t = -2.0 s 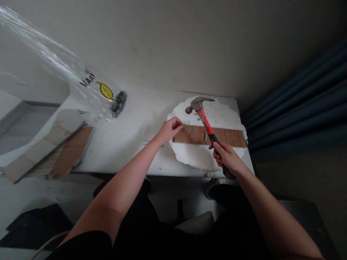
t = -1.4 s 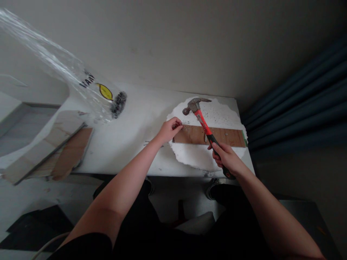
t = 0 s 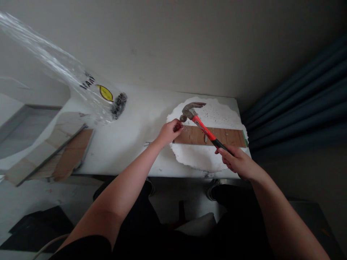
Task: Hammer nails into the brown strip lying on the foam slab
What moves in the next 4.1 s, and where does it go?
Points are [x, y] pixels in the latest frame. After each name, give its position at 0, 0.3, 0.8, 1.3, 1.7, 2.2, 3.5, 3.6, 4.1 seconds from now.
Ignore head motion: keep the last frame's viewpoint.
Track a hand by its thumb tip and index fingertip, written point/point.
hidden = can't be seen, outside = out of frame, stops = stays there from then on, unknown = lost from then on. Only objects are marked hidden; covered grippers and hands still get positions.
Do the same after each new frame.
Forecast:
left hand: [182, 129]/[181, 127] [182, 130]/[181, 121] stops

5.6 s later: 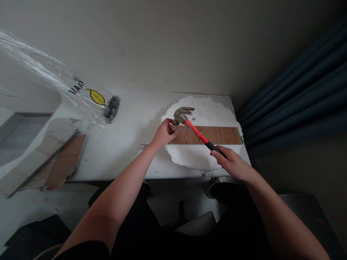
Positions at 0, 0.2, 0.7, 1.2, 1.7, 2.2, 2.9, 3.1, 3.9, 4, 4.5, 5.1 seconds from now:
claw hammer with red and black handle: [201, 136] [200, 137] [201, 136] [199, 138] [199, 137] [198, 138] [201, 135] [199, 137] [201, 134] [200, 137] [198, 139] [198, 143]
left hand: [176, 132]/[175, 125] [170, 127]/[170, 122] [170, 127]/[170, 122] [178, 129]/[175, 129] [178, 129]/[175, 130] [178, 129]/[174, 130] [178, 130]/[175, 131] [178, 130]/[175, 131] [178, 130]/[174, 131] [178, 130]/[174, 130] [171, 129]/[173, 122] [168, 127]/[170, 120]

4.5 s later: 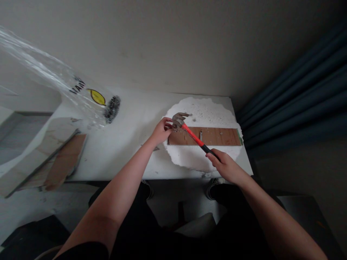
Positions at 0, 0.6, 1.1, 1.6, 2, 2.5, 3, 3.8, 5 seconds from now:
claw hammer with red and black handle: [198, 140] [198, 144] [201, 141] [200, 134] [203, 130] [219, 118] [215, 132] [208, 133] [207, 133]
left hand: [171, 130]/[173, 123] [168, 127]/[170, 121] [164, 125]/[165, 117] [150, 142]/[149, 141] [150, 150]/[150, 147] [151, 147]/[150, 147] [153, 138]/[155, 135] [176, 126]/[177, 125] [179, 128]/[180, 127]
right hand: [207, 155]/[208, 161] [207, 157]/[210, 163] [208, 155]/[209, 161] [206, 147]/[203, 153] [205, 137]/[203, 147] [212, 137]/[213, 143] [212, 143]/[215, 150] [210, 147]/[213, 152] [209, 147]/[211, 153]

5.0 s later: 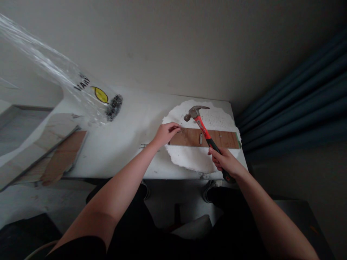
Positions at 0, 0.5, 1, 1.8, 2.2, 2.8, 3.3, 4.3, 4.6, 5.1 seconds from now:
left hand: [180, 129]/[181, 128] [179, 129]/[181, 129] [180, 131]/[180, 126] [179, 131]/[176, 119] [179, 132]/[177, 121] stops
right hand: [209, 148]/[210, 154] [208, 149]/[209, 155] [214, 148]/[214, 154] [210, 154]/[212, 161] [211, 154]/[213, 160] [210, 154]/[212, 161] [210, 153]/[211, 160] stops

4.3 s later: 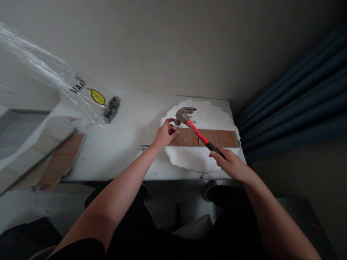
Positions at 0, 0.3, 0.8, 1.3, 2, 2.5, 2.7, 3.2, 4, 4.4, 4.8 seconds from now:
left hand: [178, 133]/[175, 122] [178, 132]/[175, 122] [178, 133]/[175, 122] [178, 132]/[175, 124] [178, 133]/[176, 123] [172, 131]/[173, 121] [173, 131]/[173, 123] [178, 132]/[175, 132] [178, 133]/[175, 127] [165, 127]/[166, 120] [161, 125]/[163, 118]

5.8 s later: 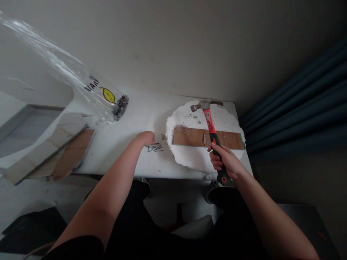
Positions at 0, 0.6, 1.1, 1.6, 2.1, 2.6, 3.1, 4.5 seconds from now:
claw hammer with red and black handle: [212, 131] [217, 138] [217, 139] [217, 138] [218, 138] [218, 138] [224, 128] [210, 135]
small metal nail: hidden hidden [173, 127] [184, 128] stops
left hand: [154, 145]/[153, 144] [155, 142]/[155, 141] [172, 127]/[171, 125] [184, 129]/[182, 128] [184, 130]/[183, 129] [184, 130]/[183, 129] [184, 130]/[184, 129] [184, 131]/[182, 124]
right hand: [211, 143]/[211, 150] [213, 140]/[216, 146] [214, 141]/[216, 145] [214, 141]/[217, 146] [214, 141]/[217, 146] [212, 142]/[217, 147] [224, 140]/[224, 146] [220, 151]/[219, 157]

